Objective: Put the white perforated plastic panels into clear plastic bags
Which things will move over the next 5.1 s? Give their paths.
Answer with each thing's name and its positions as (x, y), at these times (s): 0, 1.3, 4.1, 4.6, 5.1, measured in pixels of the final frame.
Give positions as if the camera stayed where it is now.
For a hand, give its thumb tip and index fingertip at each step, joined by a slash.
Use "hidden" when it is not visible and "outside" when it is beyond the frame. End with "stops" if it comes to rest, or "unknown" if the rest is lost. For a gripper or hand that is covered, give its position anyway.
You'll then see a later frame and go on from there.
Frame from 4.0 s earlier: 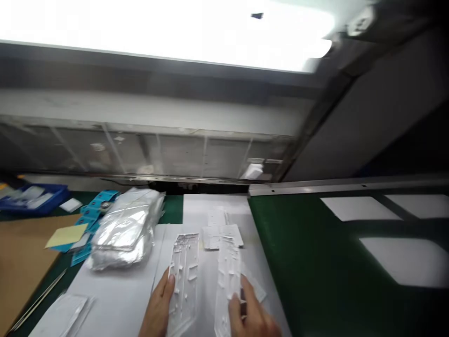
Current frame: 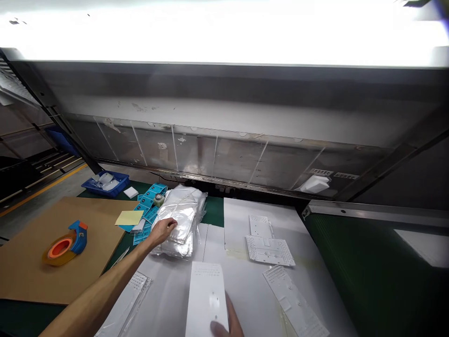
white perforated plastic panel: hidden (216, 272) outside outside outside
clear plastic bag: (178, 223) (176, 228) (220, 319) outside outside
left hand: (178, 223)/(177, 226) (177, 237)/(177, 241) (198, 308)/(205, 293) unknown

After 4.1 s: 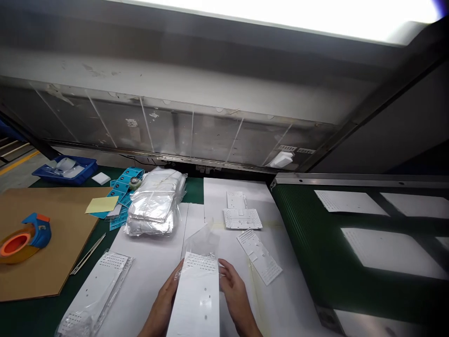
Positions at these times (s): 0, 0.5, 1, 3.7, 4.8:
white perforated plastic panel: (196, 298) (189, 308) (178, 322) (139, 282) (139, 282)
clear plastic bag: (199, 276) (191, 293) (179, 318) (136, 286) (136, 286)
white perforated plastic panel: hidden hidden hidden (206, 280) (193, 279)
white perforated plastic panel: hidden hidden hidden (316, 182) (193, 273)

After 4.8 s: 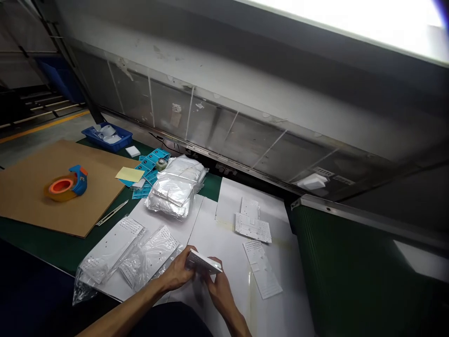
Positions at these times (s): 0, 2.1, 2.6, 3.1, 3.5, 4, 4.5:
white perforated plastic panel: (205, 260) hidden hidden (199, 249) (203, 251) (216, 253) (276, 294)
clear plastic bag: hidden (181, 184) (191, 215) (195, 239) (198, 240) (209, 241) (226, 236)
left hand: (200, 270)/(201, 258) (178, 194)/(181, 196) (191, 245)/(193, 249) (204, 262)/(197, 269) (208, 258)/(201, 269) (202, 247)/(199, 246) (214, 234)/(213, 225)

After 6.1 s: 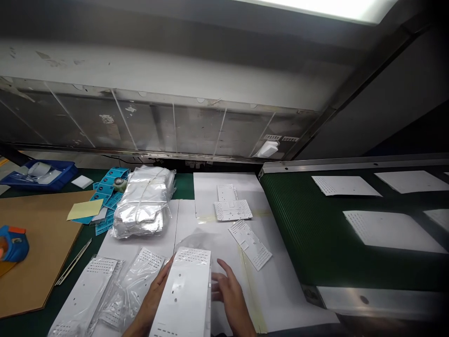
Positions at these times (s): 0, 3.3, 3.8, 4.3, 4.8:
white perforated plastic panel: (184, 295) (133, 279) stops
clear plastic bag: (186, 284) (99, 292) stops
white perforated plastic panel: hidden (191, 264) (167, 277) (158, 300) (146, 333)
white perforated plastic panel: hidden hidden (200, 248) (195, 262) (175, 297)
left hand: (175, 268)/(176, 255) (177, 275)/(188, 261) (157, 258)/(170, 249) unknown

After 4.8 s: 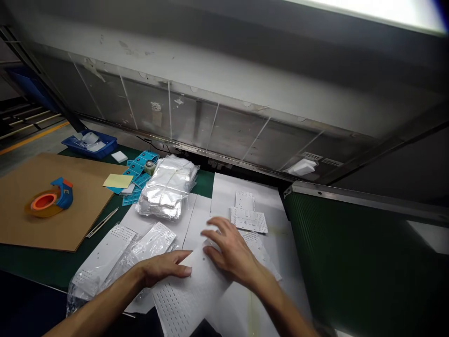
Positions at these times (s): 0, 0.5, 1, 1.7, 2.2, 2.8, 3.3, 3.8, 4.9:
white perforated plastic panel: (196, 283) (215, 265) (215, 261) (216, 262) (218, 267) (207, 262) (221, 258) (209, 242) (215, 265)
clear plastic bag: hidden hidden (167, 188) (168, 189) (167, 189) (189, 213) (199, 223) (208, 235) (217, 282)
left hand: (190, 270)/(204, 259) (187, 226)/(188, 227) (187, 209)/(186, 204) (190, 208)/(188, 205) (181, 204)/(182, 204) (197, 243)/(199, 248) (184, 243)/(186, 252) (199, 244)/(198, 243) (181, 240)/(191, 236)
right hand: (213, 246)/(207, 233) (219, 271)/(226, 257) (223, 279)/(224, 260) (225, 281)/(226, 260) (224, 277)/(230, 258) (212, 267)/(207, 264) (223, 269)/(220, 271) (207, 264)/(205, 263) (232, 268)/(222, 267)

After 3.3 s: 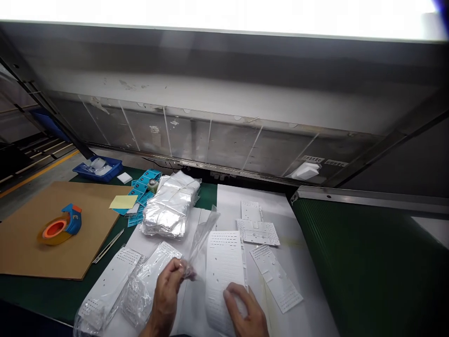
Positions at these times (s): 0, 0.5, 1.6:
white perforated plastic panel: (225, 279) (210, 262) (217, 288)
clear plastic bag: (199, 242) (209, 254) (220, 309)
left hand: (184, 265)/(187, 274) (199, 265)/(199, 264) (182, 261)/(193, 256)
right hand: (228, 293)/(226, 294) (209, 288)/(208, 286) (235, 291)/(226, 290)

